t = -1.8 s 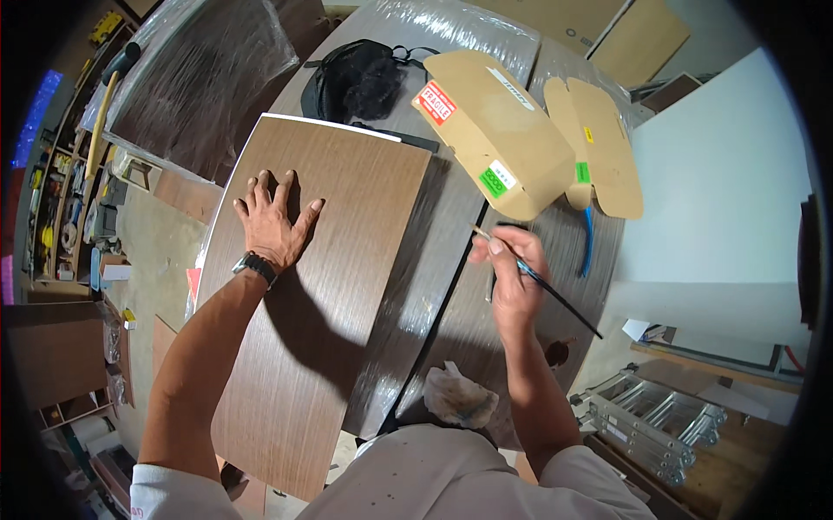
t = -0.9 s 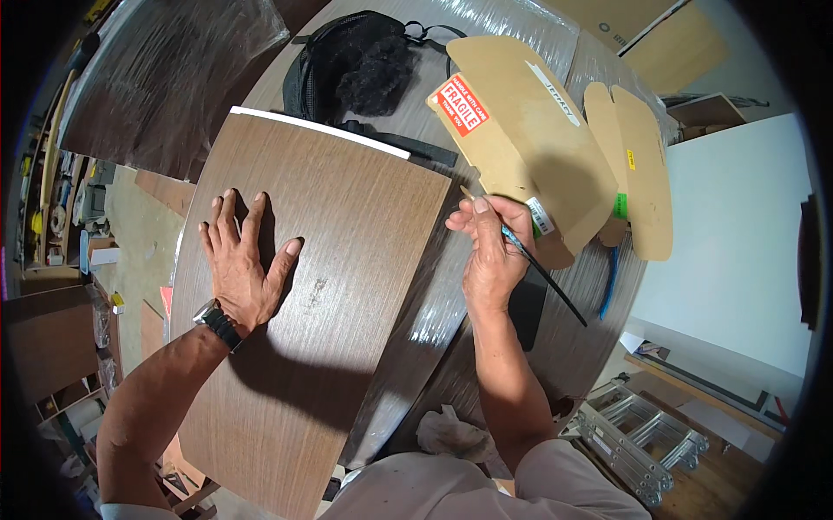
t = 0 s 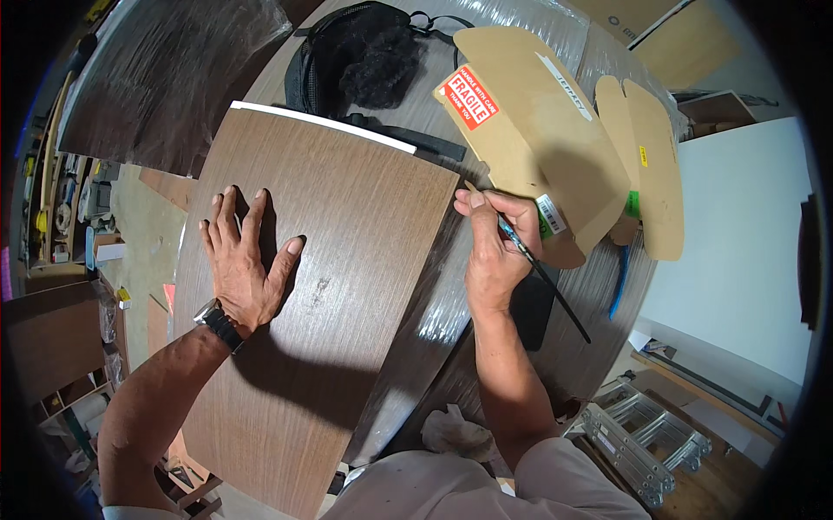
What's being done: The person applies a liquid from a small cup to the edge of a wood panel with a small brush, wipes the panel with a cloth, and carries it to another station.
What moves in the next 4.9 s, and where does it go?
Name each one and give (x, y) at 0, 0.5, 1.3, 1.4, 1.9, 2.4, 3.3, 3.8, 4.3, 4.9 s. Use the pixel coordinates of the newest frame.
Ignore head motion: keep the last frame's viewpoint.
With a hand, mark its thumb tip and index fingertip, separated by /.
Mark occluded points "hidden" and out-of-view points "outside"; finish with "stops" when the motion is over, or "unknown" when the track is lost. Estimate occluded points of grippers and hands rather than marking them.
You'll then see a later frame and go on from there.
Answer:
right hand: (477, 198)/(487, 198) (471, 194)/(484, 197) (468, 192)/(480, 192) (467, 192)/(480, 192) (466, 196)/(478, 195) (467, 194)/(480, 192) (465, 197)/(477, 197) (462, 205)/(475, 205) (467, 195)/(480, 194) (467, 191)/(477, 191)

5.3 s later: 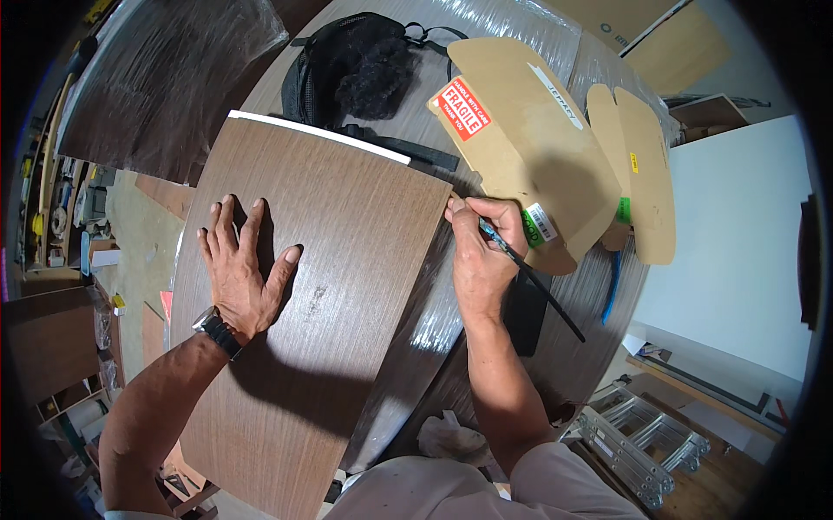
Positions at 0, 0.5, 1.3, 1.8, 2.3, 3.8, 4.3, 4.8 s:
thin black paintbrush: (519, 263) (516, 272) (516, 270) (515, 274) (512, 283) (510, 289) (505, 295) (502, 302)
right hand: (458, 206)/(468, 206) (456, 215)/(466, 214) (460, 212)/(469, 213) (454, 219)/(465, 217) (451, 228)/(463, 225) (449, 233)/(460, 231) (445, 241)/(457, 237) (444, 247)/(454, 244)

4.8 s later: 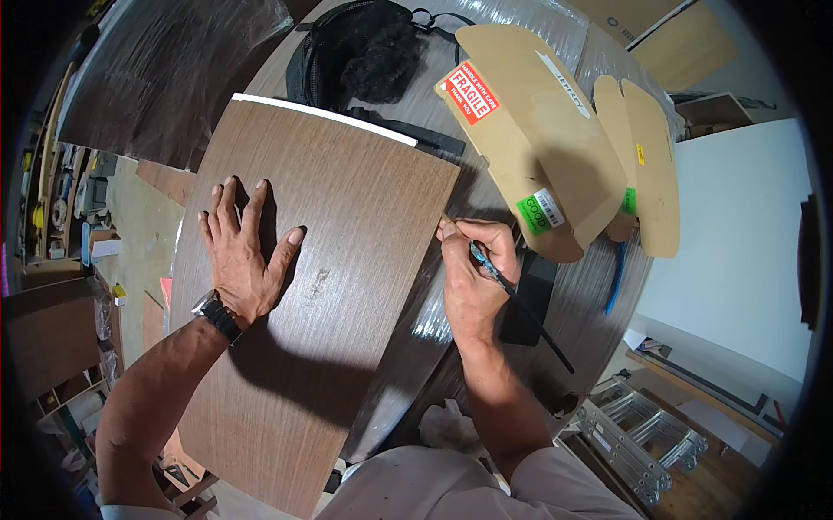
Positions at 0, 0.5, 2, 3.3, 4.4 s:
thin black paintbrush: (509, 289) (504, 298) (497, 311) (490, 334) (547, 447)
right hand: (450, 231)/(460, 228) (447, 240)/(458, 237) (441, 257)/(452, 254) (430, 278)/(444, 274) (506, 407)/(521, 407)

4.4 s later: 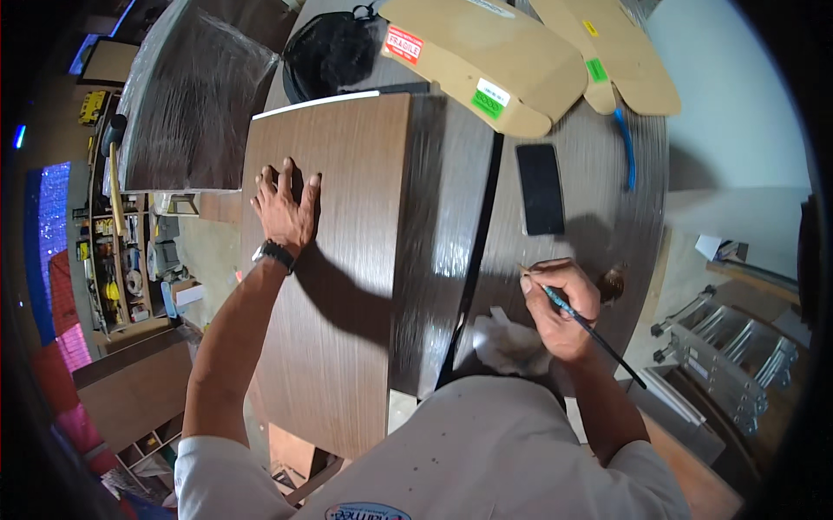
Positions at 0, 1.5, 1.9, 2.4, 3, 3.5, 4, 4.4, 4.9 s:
thin black paintbrush: (584, 325) (668, 358) (654, 297) (642, 281) (647, 283) (633, 359) (533, 305) (496, 229) (488, 212)
left hand: (318, 178)/(286, 159) (506, 343)/(500, 304) (507, 337)/(498, 320) (489, 356)/(494, 336) (424, 383)/(419, 387) (309, 284)/(314, 288) (329, 192)/(308, 175) (338, 171)/(312, 136) (340, 176)/(313, 139)
right hand: (528, 284)/(540, 277) (637, 319)/(644, 320) (625, 290)/(626, 281) (616, 280)/(618, 271) (624, 277)/(627, 266) (608, 333)/(603, 328) (480, 266)/(485, 261) (440, 190)/(446, 187) (433, 177)/(441, 174)

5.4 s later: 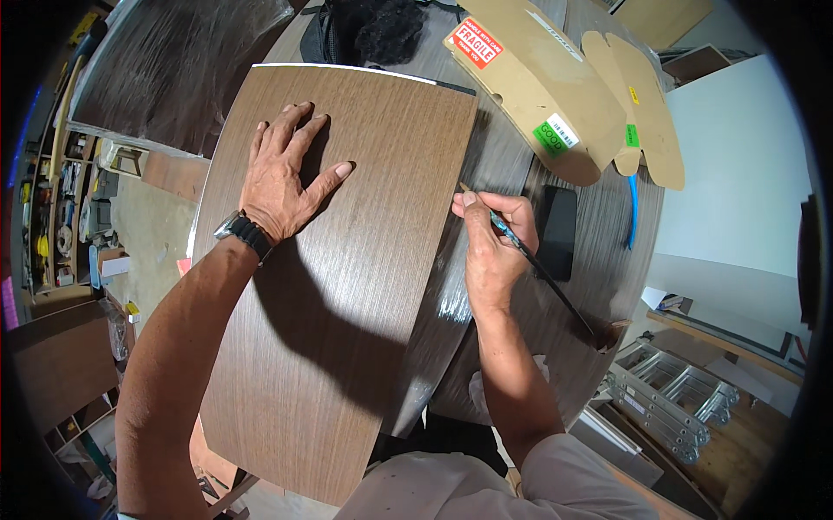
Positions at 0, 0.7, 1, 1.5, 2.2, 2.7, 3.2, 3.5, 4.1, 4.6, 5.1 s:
thin black paintbrush: (528, 256) (528, 251) (526, 253) (526, 252) (528, 255) (527, 253) (530, 250) (527, 253) (524, 265) (519, 276) (514, 287)
right hand: (468, 198)/(479, 198) (463, 195)/(478, 196) (464, 196)/(477, 194) (464, 195)/(475, 196) (463, 199)/(474, 199) (464, 195)/(474, 196) (465, 193)/(473, 194) (463, 198)/(472, 198) (459, 207)/(470, 210) (455, 220)/(467, 222) (451, 233)/(463, 235)

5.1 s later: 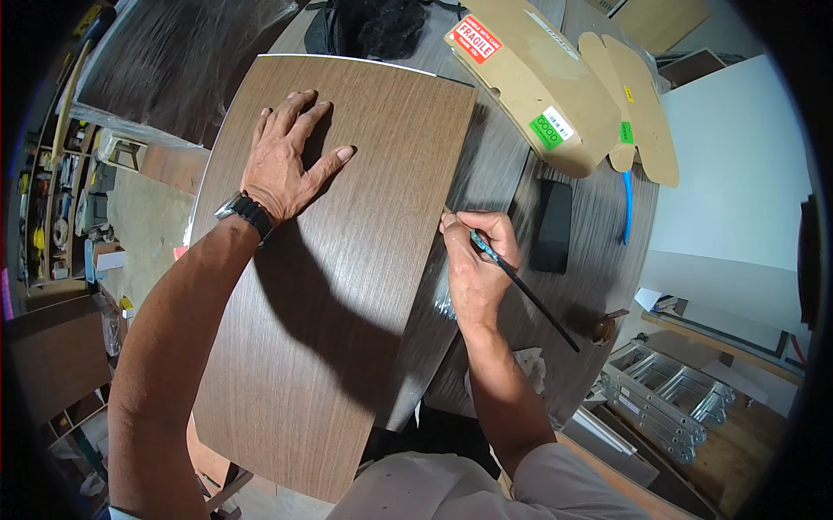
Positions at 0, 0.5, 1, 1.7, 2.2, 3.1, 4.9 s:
thin black paintbrush: (512, 274) (512, 280) (507, 289) (502, 303) (499, 311) (494, 328) (491, 332)
right hand: (450, 220)/(461, 222) (448, 227)/(459, 228) (446, 238)/(456, 238) (441, 252)/(451, 251) (439, 259)/(449, 257) (433, 274)/(444, 273) (430, 279)/(444, 277)

